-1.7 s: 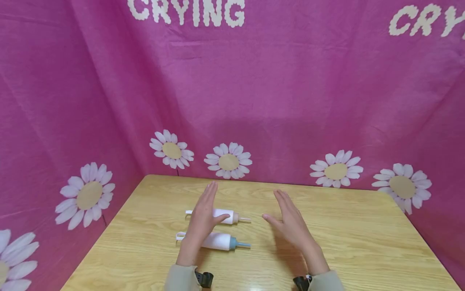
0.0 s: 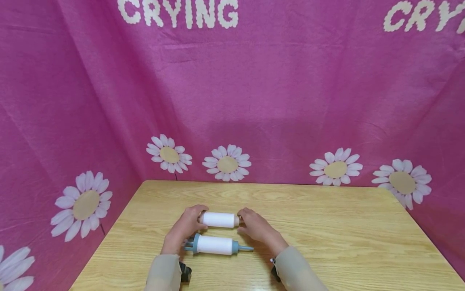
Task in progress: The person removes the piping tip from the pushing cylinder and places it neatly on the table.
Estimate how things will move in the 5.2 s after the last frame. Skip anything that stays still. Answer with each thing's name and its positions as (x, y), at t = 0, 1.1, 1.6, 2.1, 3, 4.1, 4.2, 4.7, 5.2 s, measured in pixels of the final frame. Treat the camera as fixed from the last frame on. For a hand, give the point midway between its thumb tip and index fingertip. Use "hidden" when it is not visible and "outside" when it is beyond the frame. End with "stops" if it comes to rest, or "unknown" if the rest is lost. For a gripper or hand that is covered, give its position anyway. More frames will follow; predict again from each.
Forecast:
white and pink piping cylinder: (217, 219) (222, 213) (228, 213) (240, 214) (268, 218) (269, 219) (268, 219) stops
pink screw ring: (237, 221) (242, 212) (249, 212) (263, 214) (291, 220) stops
pink piping tip: hidden hidden (257, 213) (270, 215) (298, 220) hidden hidden (303, 222) (300, 224)
left hand: (213, 215) (216, 209) (221, 210) (233, 211) (257, 214) stops
right hand: (240, 220) (245, 211) (251, 211) (264, 212) (289, 217) (293, 214) (291, 216) (290, 220) (287, 219)

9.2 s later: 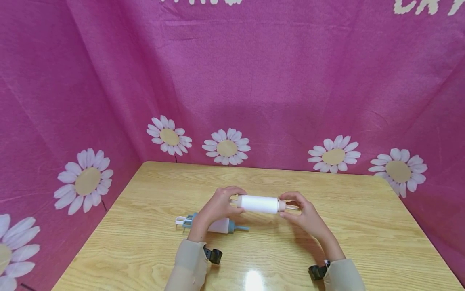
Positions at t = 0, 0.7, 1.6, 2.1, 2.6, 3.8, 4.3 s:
white and pink piping cylinder: (258, 204) (257, 204) (255, 204) (253, 205) (251, 210) (249, 211) (250, 214)
left hand: (249, 201) (248, 201) (247, 200) (245, 202) (244, 206) (242, 208) (243, 203)

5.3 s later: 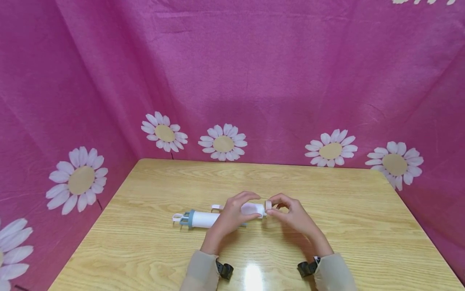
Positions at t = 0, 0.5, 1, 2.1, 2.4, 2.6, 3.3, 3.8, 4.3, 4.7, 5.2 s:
pink screw ring: (268, 205) (264, 208) (262, 207) (264, 213) (264, 212) (263, 212) (268, 207) (274, 206) (285, 206) (294, 207) (307, 208)
pink piping tip: (275, 209) (271, 210) (271, 211) (269, 214) (268, 214) (260, 212) (261, 207) (258, 205) (261, 204) (268, 205) (274, 207)
left hand: (263, 204) (264, 206) (263, 205) (263, 210) (262, 210) (263, 210) (259, 204) (257, 203) (261, 202) (266, 203) (273, 204)
right hand: (269, 204) (264, 207) (273, 202) (271, 212) (270, 210) (265, 207) (269, 204) (274, 203) (285, 204) (294, 204) (305, 205)

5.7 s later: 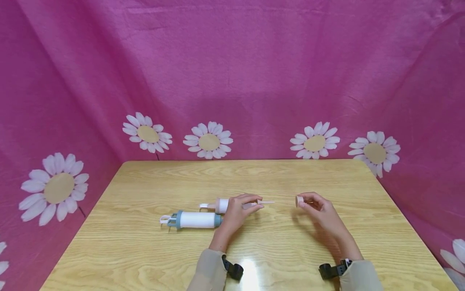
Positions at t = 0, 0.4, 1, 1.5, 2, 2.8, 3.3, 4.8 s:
pink screw ring: (299, 200) (297, 201) (297, 203) (299, 207) stops
pink piping tip: (265, 202) (266, 202) (267, 203) (269, 204) (272, 206) (274, 208) stops
left hand: (264, 200) (265, 200) (267, 201) (268, 202) (272, 206) (275, 207) (276, 208) (280, 201)
right hand: (298, 198) (297, 199) (296, 202) (297, 205) (296, 207) (296, 207) (296, 207) (295, 199)

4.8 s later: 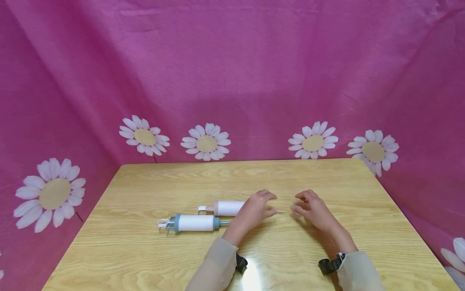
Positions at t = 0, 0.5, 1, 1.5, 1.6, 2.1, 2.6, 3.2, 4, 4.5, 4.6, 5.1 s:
white and blue piping syringe: (196, 222) (196, 222) (196, 222) (196, 222) (196, 222) (195, 225) (196, 228) (200, 222) (229, 221) (246, 221) stops
left hand: (279, 202) (255, 199) (215, 206) (190, 214) (189, 215) (187, 220) (188, 222) (190, 219) (216, 217) (231, 217) stops
right hand: (294, 199) (276, 198) (244, 205) (223, 215) (222, 217) (220, 224) (221, 224) (228, 217) (255, 216) (271, 217) stops

